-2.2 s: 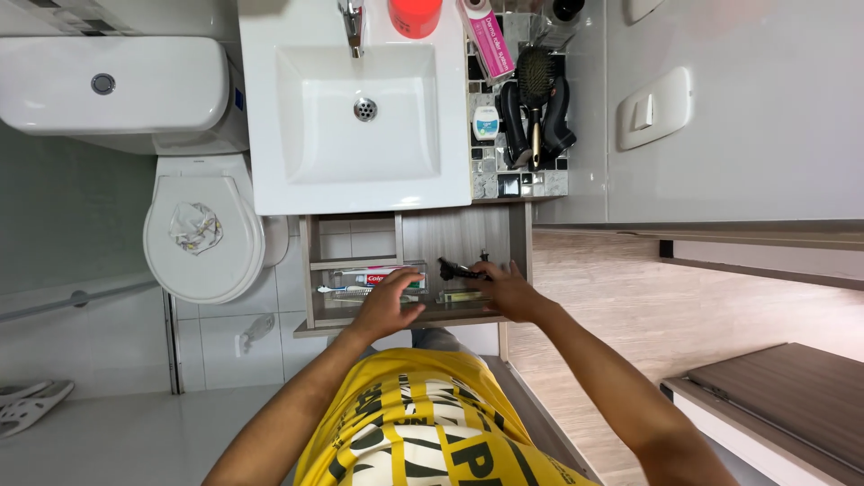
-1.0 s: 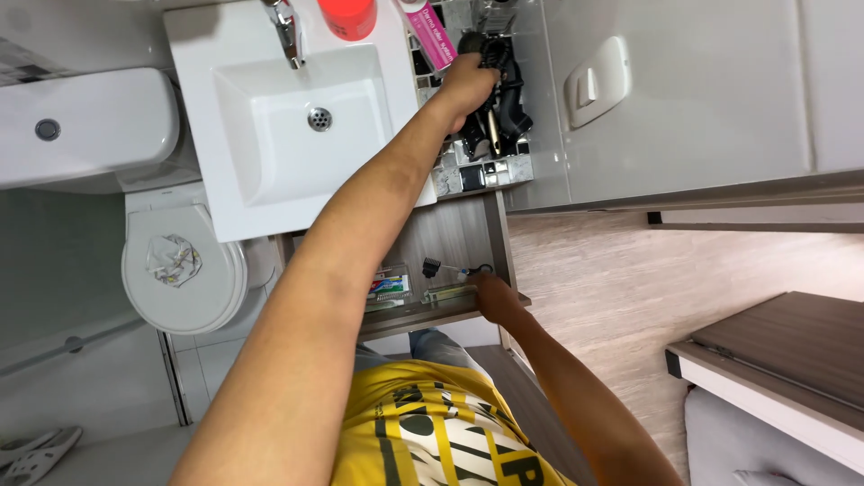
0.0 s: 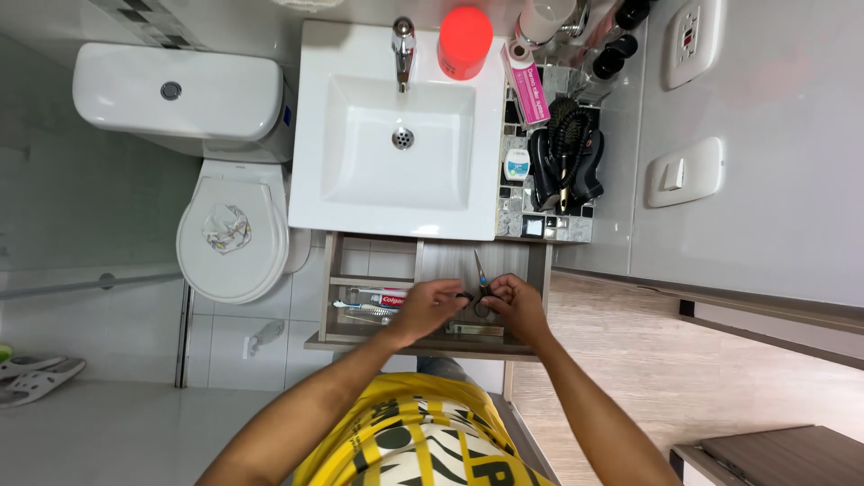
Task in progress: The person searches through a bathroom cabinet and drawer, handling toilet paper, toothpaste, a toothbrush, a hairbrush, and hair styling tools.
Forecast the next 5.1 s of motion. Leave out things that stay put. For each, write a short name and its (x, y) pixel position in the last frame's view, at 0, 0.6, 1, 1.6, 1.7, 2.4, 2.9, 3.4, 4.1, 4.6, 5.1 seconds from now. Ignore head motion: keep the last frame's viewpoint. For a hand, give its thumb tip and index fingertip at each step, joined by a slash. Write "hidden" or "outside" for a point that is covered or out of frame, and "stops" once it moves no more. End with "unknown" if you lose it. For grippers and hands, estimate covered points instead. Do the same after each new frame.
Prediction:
black-handled scissors: (482, 286) (385, 176) (349, 62) stops
small black trimmer comb attachment: (472, 305) (472, 305) (472, 305) (472, 305) (472, 305) (474, 308) (541, 270) (561, 242) (568, 258) stops
green and orange ointment box: (474, 329) (474, 329) (474, 329) (474, 329) (474, 329) (474, 329) (474, 329) (474, 329) (491, 342) (494, 330) (535, 260)
left hand: (462, 302)/(460, 285) (387, 167)/(387, 164) (343, 68)/(344, 59) (359, 154)/(359, 140) (367, 220)/(368, 214) (391, 367)/(395, 351) (539, 279)/(533, 273) (559, 254)/(536, 264) (380, 339)/(376, 348) (501, 345)/(497, 339) (541, 270)/(531, 260)
right hand: (486, 303)/(491, 293) (481, 311)/(487, 288) (499, 339)/(500, 323) (496, 342)/(494, 326) (492, 330)/(490, 307) (481, 317)/(488, 312) (548, 327)/(554, 311) (547, 359)/(551, 349) (497, 353)/(507, 344) (506, 357)/(511, 340) (595, 326)/(597, 309)

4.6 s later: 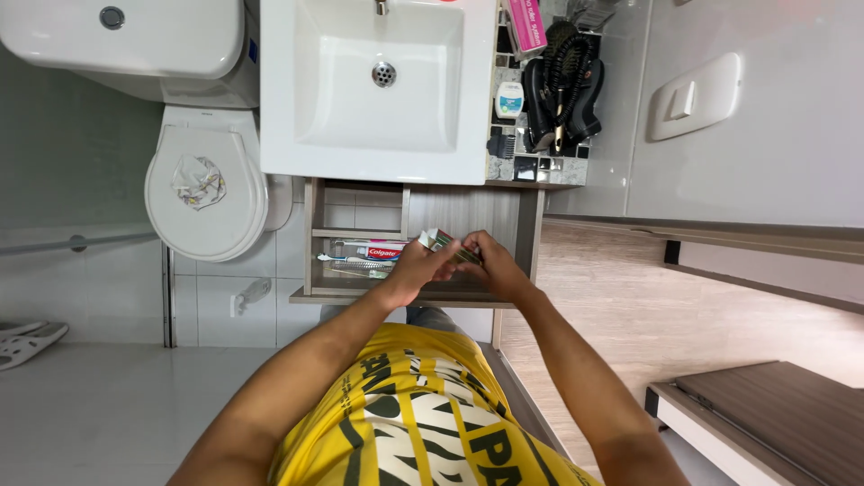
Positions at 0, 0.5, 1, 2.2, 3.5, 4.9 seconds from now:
green and orange ointment box: (452, 247) (487, 170) (529, 173) (508, 147) stops
small white cap: hidden (548, 224) (565, 212) (530, 227) (498, 308) hidden
clear tray with toothpaste and toothbrushes: (370, 257) (370, 257) (370, 257) (372, 260) (364, 239) (364, 239)
left hand: (451, 247)/(449, 245) (485, 166)/(476, 159) (524, 169)/(508, 187) (337, 260)/(342, 250) (400, 267)/(394, 267) (360, 225)/(358, 224)
right hand: (460, 264)/(466, 250) (544, 224)/(547, 209) (569, 217)/(572, 211) (535, 234)/(537, 225) (494, 308)/(491, 302) (490, 304)/(490, 302)

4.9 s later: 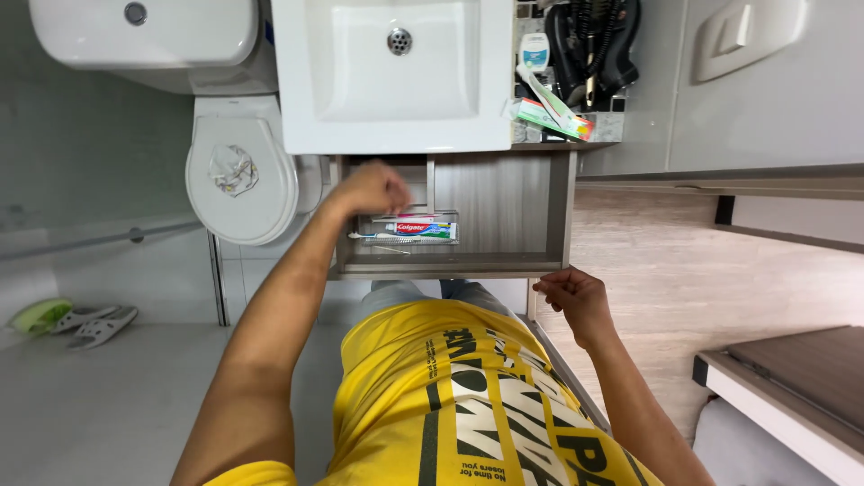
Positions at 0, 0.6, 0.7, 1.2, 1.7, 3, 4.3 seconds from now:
clear tray with toothpaste and toothbrushes: (409, 229) (409, 229) (409, 229) (409, 229) (409, 229) (409, 229) (534, 245)
left hand: (409, 203)/(406, 202) (412, 252)/(388, 231) (413, 249)/(386, 229) (425, 238)/(392, 230) (390, 239)/(389, 243) (404, 175)/(402, 172) (414, 232)/(432, 233)
right hand: (543, 285)/(543, 283) (532, 276)/(530, 276) (532, 278)/(531, 277) (530, 283)/(528, 281) (532, 286)/(531, 285) (547, 269)/(538, 272) (593, 268)/(602, 265)

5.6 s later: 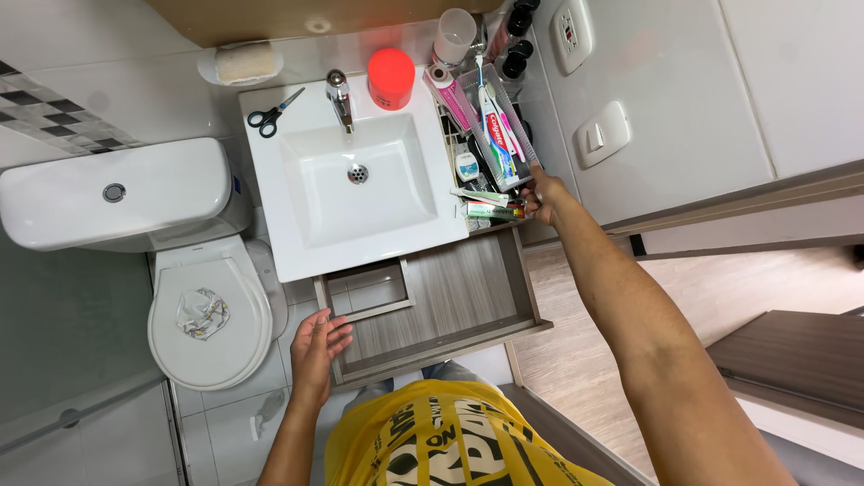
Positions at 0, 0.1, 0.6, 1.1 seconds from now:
small white cap: hidden hidden (541, 216) (552, 235)
right hand: (535, 161)/(529, 182) (540, 170)/(531, 185) (539, 216)/(544, 213) (559, 239)/(555, 234)

